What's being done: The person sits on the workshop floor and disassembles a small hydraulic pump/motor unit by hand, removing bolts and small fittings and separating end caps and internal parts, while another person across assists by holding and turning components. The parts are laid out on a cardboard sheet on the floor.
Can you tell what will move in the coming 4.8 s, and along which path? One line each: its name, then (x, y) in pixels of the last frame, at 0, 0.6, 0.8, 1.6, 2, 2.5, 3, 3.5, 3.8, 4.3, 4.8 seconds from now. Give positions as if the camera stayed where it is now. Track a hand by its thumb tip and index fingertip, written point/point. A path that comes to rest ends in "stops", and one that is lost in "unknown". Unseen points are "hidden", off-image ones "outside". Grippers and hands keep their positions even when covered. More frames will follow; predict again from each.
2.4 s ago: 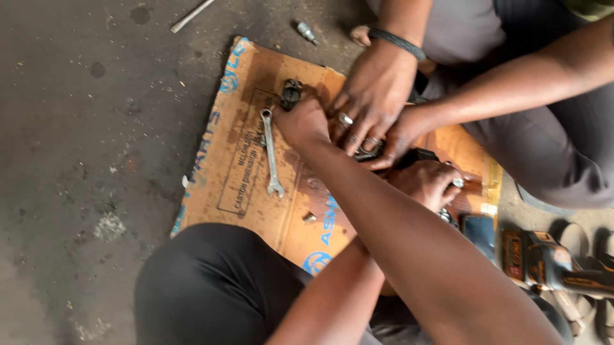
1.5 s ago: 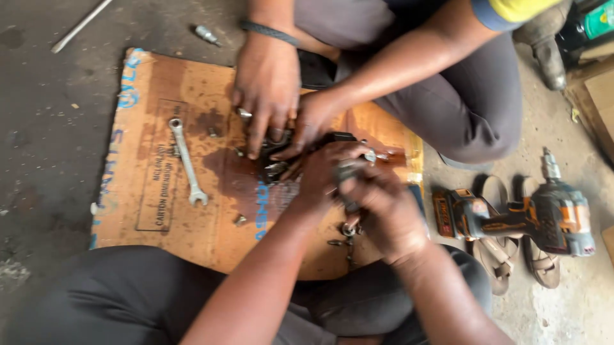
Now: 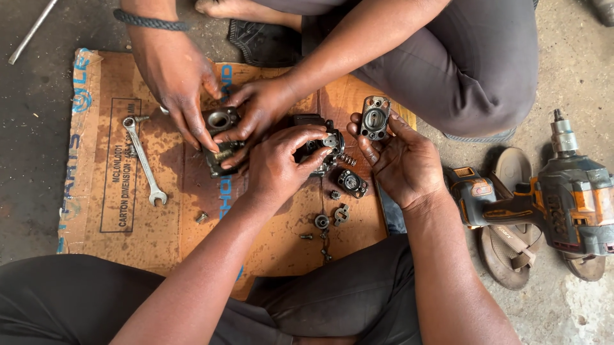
small oblong metal end cap: (374, 118) (373, 120) (369, 135) (293, 208) stops
large four-hole metal end cap: (352, 182) (352, 182) (352, 182) (352, 182) (352, 182) (352, 182) (352, 182) (352, 182) (352, 182) (350, 181) (365, 184)
right hand: (396, 114)/(373, 109) (394, 115)/(369, 110) (391, 122)/(366, 121) (362, 176)/(365, 172) (355, 180)/(368, 174) (349, 185)/(357, 173) (336, 187)/(361, 179) (372, 162)/(388, 153) (369, 164)/(383, 160) (348, 197)/(372, 163) (352, 204)/(367, 169)

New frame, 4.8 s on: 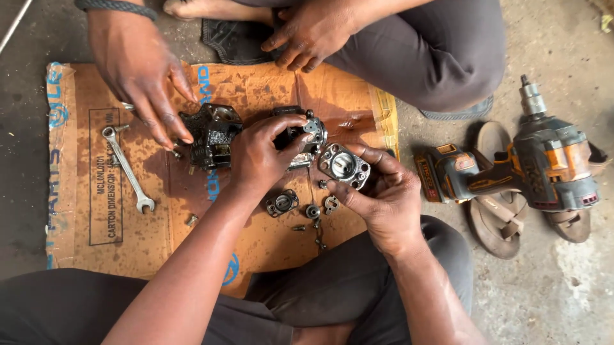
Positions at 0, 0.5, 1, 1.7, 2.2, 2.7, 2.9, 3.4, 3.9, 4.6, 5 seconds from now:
large four-hole metal end cap: (343, 167) (366, 169) (364, 165) (374, 177) (375, 177) (377, 176) (378, 178) (376, 161) (351, 34) stops
left hand: (306, 138)/(300, 122) (309, 136)/(303, 121) (309, 136)/(304, 121) (308, 136)/(305, 118) (310, 136)/(305, 119) (310, 135)/(306, 120) (309, 139)/(304, 121) (323, 127)/(314, 94) (301, 140)/(295, 124) (299, 141)/(294, 126) (299, 146)/(295, 127)
right hand: (334, 189)/(347, 153) (344, 197)/(365, 152) (351, 195)/(360, 145) (363, 195)/(363, 160) (362, 193)/(360, 161) (360, 187)/(358, 163) (360, 187)/(357, 163) (384, 173)/(359, 144) (352, 143)/(350, 122) (303, 159)/(306, 111) (296, 162)/(302, 108)

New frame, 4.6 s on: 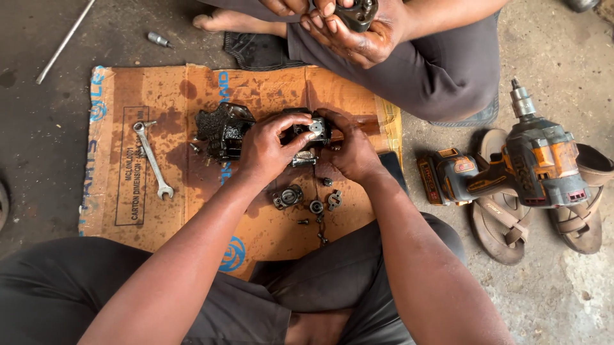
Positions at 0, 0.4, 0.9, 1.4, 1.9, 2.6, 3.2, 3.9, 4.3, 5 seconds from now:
dark metal pump body: (305, 136) (306, 135) (307, 136) (305, 142) (305, 163) (303, 160) (305, 163) (312, 166) stops
small oblong metal end cap: (287, 196) (287, 196) (287, 196) (287, 196) (287, 196) (288, 193) (283, 210) stops
left hand: (312, 134)/(308, 121) (312, 139)/(309, 121) (301, 148)/(302, 116) (298, 151)/(299, 121) (298, 172)/(297, 141) (273, 204)/(278, 180) (311, 176)/(305, 138) (308, 167)/(307, 157) (309, 167)/(306, 153) (312, 168)/(307, 150)
right hand: (316, 153)/(320, 109) (309, 155)/(316, 107) (307, 152)/(317, 108) (303, 156)/(310, 117) (300, 177)/(312, 141) (305, 179)/(313, 141) (311, 178)/(315, 141) (322, 167)/(322, 145) stops

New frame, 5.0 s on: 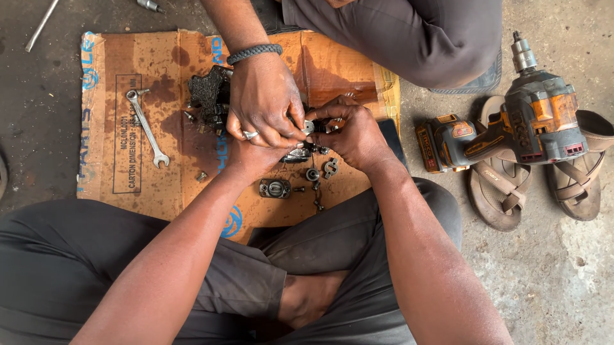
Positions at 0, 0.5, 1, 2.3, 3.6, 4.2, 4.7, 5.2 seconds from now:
dark metal pump body: (303, 142) (303, 141) (297, 133) (296, 133) (290, 129) stops
large four-hole metal end cap: outside outside outside outside (228, 10) (294, 107) (292, 118) (285, 118)
left hand: (300, 142)/(295, 124) (302, 142)/(299, 119) (304, 139)/(298, 115) (300, 135)/(297, 117) (300, 137)/(295, 112) (304, 143)/(297, 113) (304, 139)/(300, 118) (303, 139)/(299, 118)
right hand: (307, 143)/(306, 116) (307, 140)/(305, 116) (305, 139)/(305, 117) (322, 112)/(327, 94) (277, 39)/outside (350, 100)/(342, 80) (325, 122)/(323, 100) (329, 120)/(327, 95)

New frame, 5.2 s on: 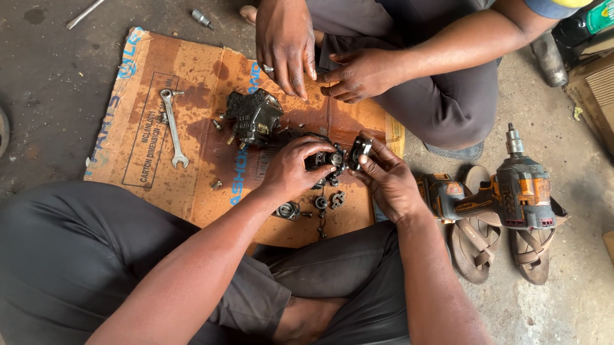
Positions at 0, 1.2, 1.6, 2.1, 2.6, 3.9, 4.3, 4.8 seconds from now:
large four-hole metal end cap: (359, 153) (339, 157) (339, 159) (337, 158) (334, 158) (333, 162) (341, 162) (332, 166)
left hand: (333, 169)/(332, 150) (330, 167)/(327, 148) (329, 168)/(328, 149) (329, 168)/(328, 147) (327, 173)/(328, 141) (328, 164)/(326, 139) (339, 160)/(332, 144) (321, 169)/(336, 155)
right hand: (364, 157)/(361, 135) (335, 174)/(343, 145) (336, 174)/(342, 145) (336, 174)/(340, 145) (335, 174)/(337, 144) (335, 169)/(335, 142) (337, 170)/(352, 113) (335, 222)/(332, 211)

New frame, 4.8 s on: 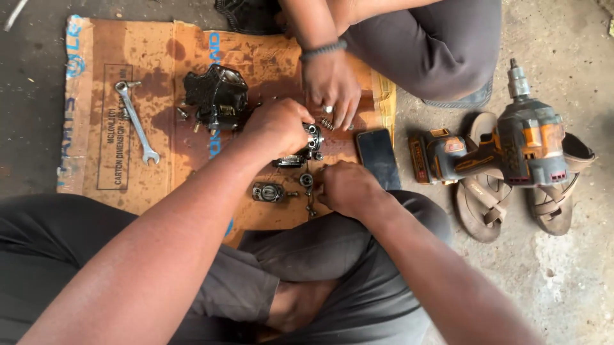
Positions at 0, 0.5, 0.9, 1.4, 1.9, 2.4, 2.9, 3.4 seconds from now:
left hand: (296, 143)/(312, 125) (306, 141)/(294, 122) (306, 138)/(293, 118) (308, 137)/(290, 123) (308, 135)/(290, 119) (313, 135)/(296, 115) (310, 136)/(295, 115) (308, 138)/(288, 119)
right hand: (319, 196)/(316, 185) (338, 162)/(328, 149) (317, 147)/(314, 139) (352, 162)/(357, 158) (365, 116)/(367, 111) (350, 130)/(350, 121) (505, 85)/(515, 95) (510, 81)/(534, 74)

